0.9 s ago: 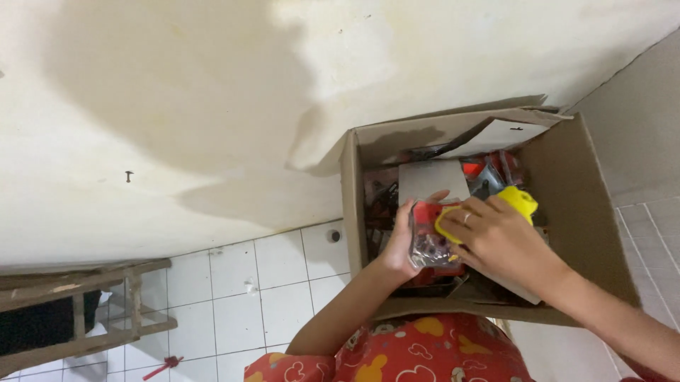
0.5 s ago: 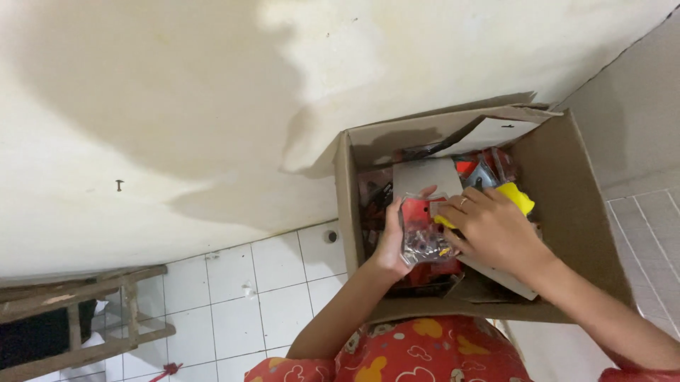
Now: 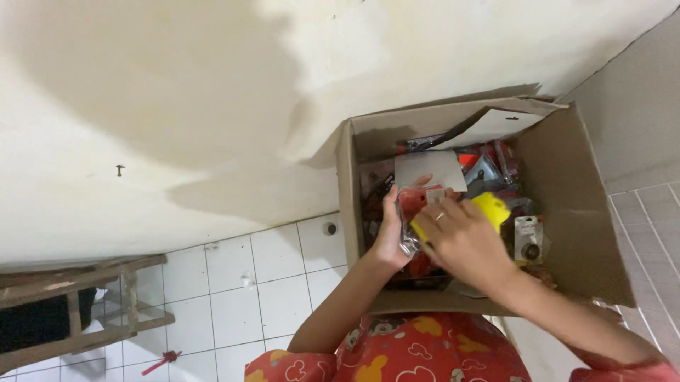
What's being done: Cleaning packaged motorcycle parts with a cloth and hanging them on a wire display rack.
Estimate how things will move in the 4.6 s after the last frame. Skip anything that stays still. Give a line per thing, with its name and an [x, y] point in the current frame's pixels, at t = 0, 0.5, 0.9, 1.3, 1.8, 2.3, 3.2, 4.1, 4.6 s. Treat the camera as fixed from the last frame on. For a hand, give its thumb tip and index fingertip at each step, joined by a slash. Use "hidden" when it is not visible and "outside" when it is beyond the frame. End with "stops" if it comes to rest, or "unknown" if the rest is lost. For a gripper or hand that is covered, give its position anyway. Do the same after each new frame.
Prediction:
yellow cleaning cloth: [462, 216] [474, 229] [462, 237] [482, 211] [464, 220] [455, 221] [453, 255] [440, 255] [479, 250]
left hand: [392, 186]/[425, 176] [382, 184]/[416, 171] [378, 185]/[408, 171] [384, 189]/[416, 175] [384, 187]/[417, 172] [387, 187]/[421, 173] [381, 188]/[411, 174] [376, 185]/[407, 172] [385, 192]/[413, 178]
right hand: [425, 231]/[425, 215] [436, 238]/[437, 223] [429, 244]/[428, 231] [453, 211]/[451, 202] [427, 230]/[425, 220] [419, 232]/[417, 222] [436, 260]/[428, 240] [421, 256]/[419, 245] [469, 247]/[479, 237]

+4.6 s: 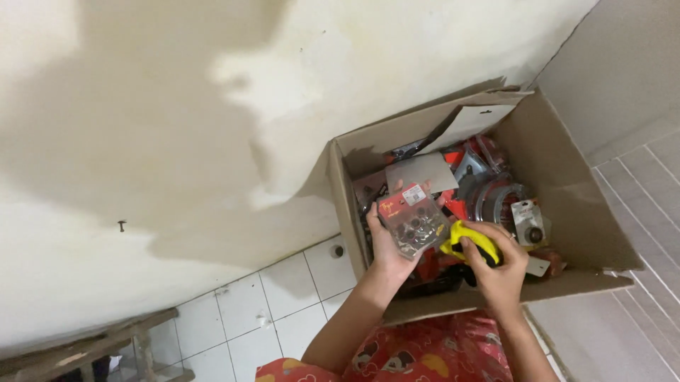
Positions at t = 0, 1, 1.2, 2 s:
red-topped blister pack of small metal parts: [412, 220] [408, 218] [410, 218] [431, 234]
yellow cleaning cloth: [471, 242] [452, 249] [477, 233] [476, 192]
left hand: [373, 203]/[397, 185] [370, 202]/[396, 180] [370, 202]/[396, 182] [391, 201]/[420, 188]
right hand: [461, 242]/[468, 230] [430, 253]/[429, 239] [452, 232]/[452, 223] [448, 203]/[440, 195]

